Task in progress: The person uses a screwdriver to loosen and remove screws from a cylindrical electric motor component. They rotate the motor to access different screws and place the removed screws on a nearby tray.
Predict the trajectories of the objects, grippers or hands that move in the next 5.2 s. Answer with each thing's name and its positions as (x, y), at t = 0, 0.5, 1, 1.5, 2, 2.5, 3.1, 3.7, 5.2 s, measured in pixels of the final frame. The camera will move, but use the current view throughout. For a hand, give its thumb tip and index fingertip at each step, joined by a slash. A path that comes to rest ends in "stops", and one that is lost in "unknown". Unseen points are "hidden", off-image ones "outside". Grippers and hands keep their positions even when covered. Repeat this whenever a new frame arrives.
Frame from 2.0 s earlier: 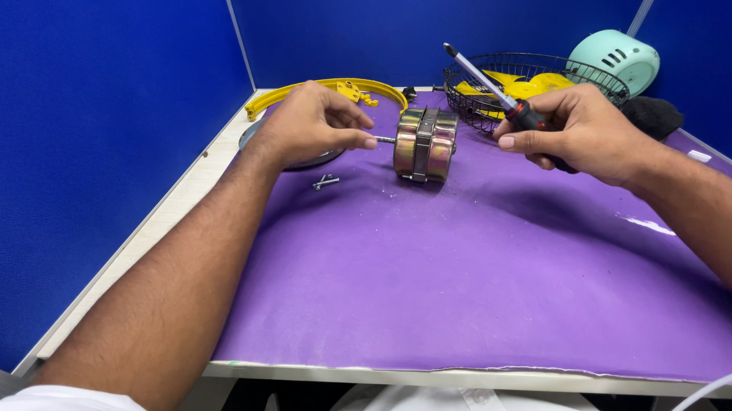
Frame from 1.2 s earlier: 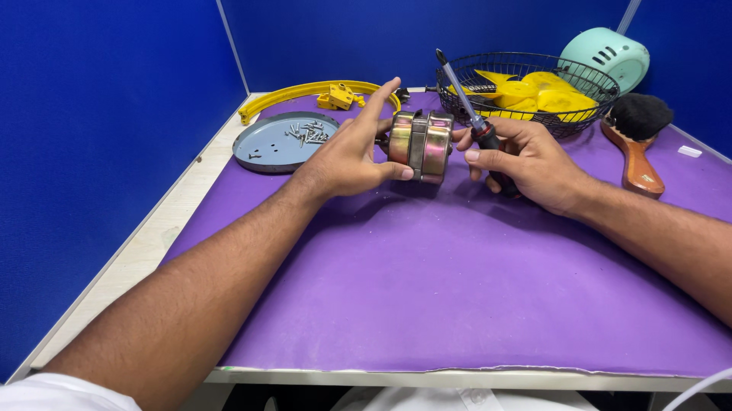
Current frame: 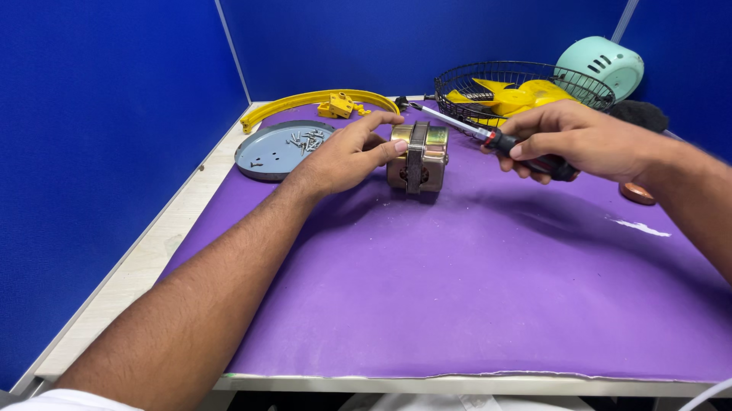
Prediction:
red and black screwdriver: (492, 138) (521, 157) (518, 160) (519, 160) (517, 169) (519, 165) (515, 156) (515, 146) (517, 143)
left hand: (405, 144)/(402, 117) (407, 149)/(402, 124) (410, 150)/(404, 146) (411, 149)/(405, 144) (410, 153)/(404, 146) (407, 152)/(403, 148) (404, 148)/(402, 145) stops
right hand: (513, 151)/(503, 166) (537, 162)/(517, 165) (530, 161)/(516, 173) (531, 158)/(524, 177) (530, 164)/(523, 185) (535, 158)/(533, 183) (522, 163)/(511, 156) (508, 174)/(515, 146) (521, 155)/(520, 135)

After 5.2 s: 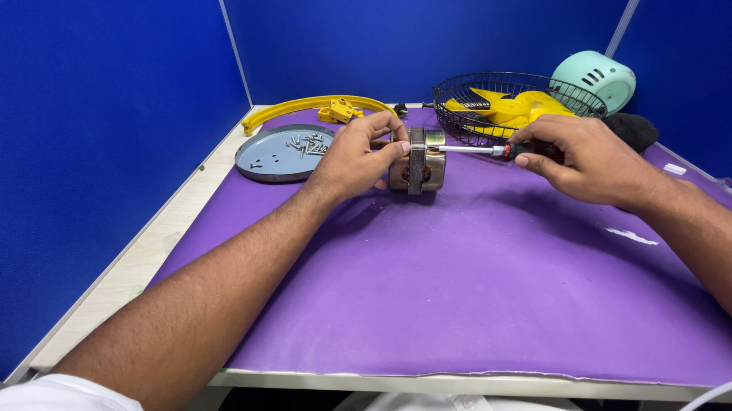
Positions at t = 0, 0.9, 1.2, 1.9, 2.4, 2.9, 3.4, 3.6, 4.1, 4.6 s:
right hand: (518, 163)/(517, 144) (514, 170)/(514, 143) (509, 178)/(506, 149) (513, 178)/(512, 150) (512, 180)/(511, 154) (511, 180)/(514, 162) (509, 170)/(508, 160) (506, 182)/(514, 160) (510, 170)/(513, 161) (505, 183)/(520, 155)

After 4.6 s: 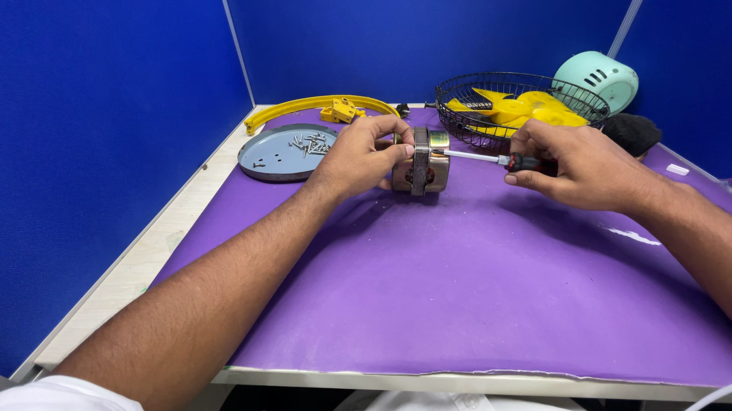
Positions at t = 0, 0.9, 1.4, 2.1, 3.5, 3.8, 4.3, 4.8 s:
right hand: (509, 183)/(524, 155) (512, 179)/(524, 151) (508, 189)/(524, 162) (513, 183)/(520, 170) (516, 179)/(523, 158) (522, 163)/(517, 160) (515, 175)/(521, 156) (525, 163)/(517, 160)

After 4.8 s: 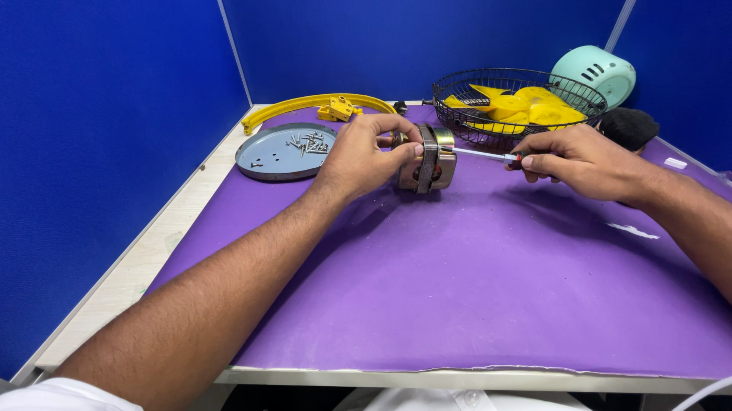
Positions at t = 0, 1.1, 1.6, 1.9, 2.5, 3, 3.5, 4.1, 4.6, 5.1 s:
red and black screwdriver: (523, 161) (518, 167) (504, 180) (507, 185) (495, 183) (496, 183) (499, 175) (499, 174) (498, 180) (496, 181)
left hand: (420, 150)/(416, 145) (452, 178)/(408, 139) (433, 169)/(394, 132) (438, 180)/(398, 137) (429, 168)/(394, 138) stops
right hand: (522, 160)/(514, 158) (513, 181)/(511, 166) (495, 200)/(502, 187) (493, 193)/(501, 201) (499, 183)/(488, 199) (500, 180)/(487, 201) (515, 164)/(484, 195) (517, 162)/(491, 190) (511, 168)/(495, 196) (502, 179)/(484, 203)

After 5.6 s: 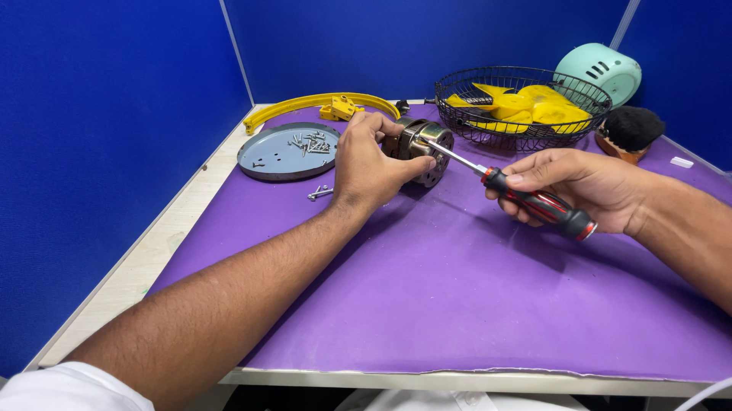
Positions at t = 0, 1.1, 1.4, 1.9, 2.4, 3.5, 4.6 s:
right hand: (511, 178)/(494, 195) (515, 173)/(490, 192) (522, 179)/(488, 192) (520, 170)/(494, 199) (511, 175)/(492, 208) (516, 171)/(492, 192) (521, 165)/(495, 189)

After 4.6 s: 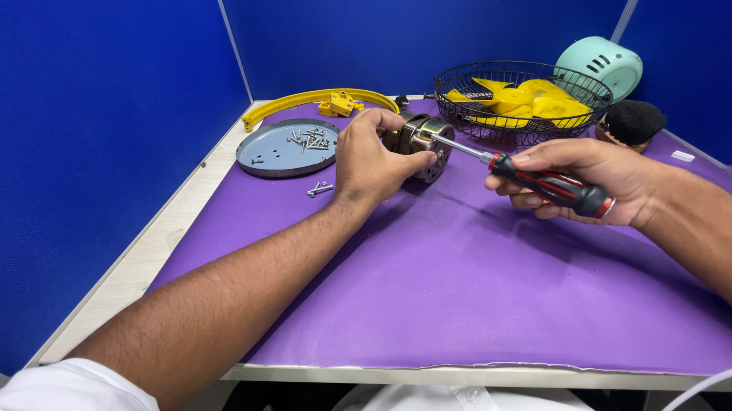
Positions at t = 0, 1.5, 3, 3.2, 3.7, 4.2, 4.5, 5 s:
red and black screwdriver: (507, 167) (505, 184) (500, 175) stops
right hand: (522, 160)/(495, 185) (523, 181)/(493, 192) (512, 184)/(495, 190) (514, 190)/(491, 191) (512, 178)/(505, 195) (523, 166)/(514, 190) (507, 190)/(508, 194) (526, 176)/(502, 202)

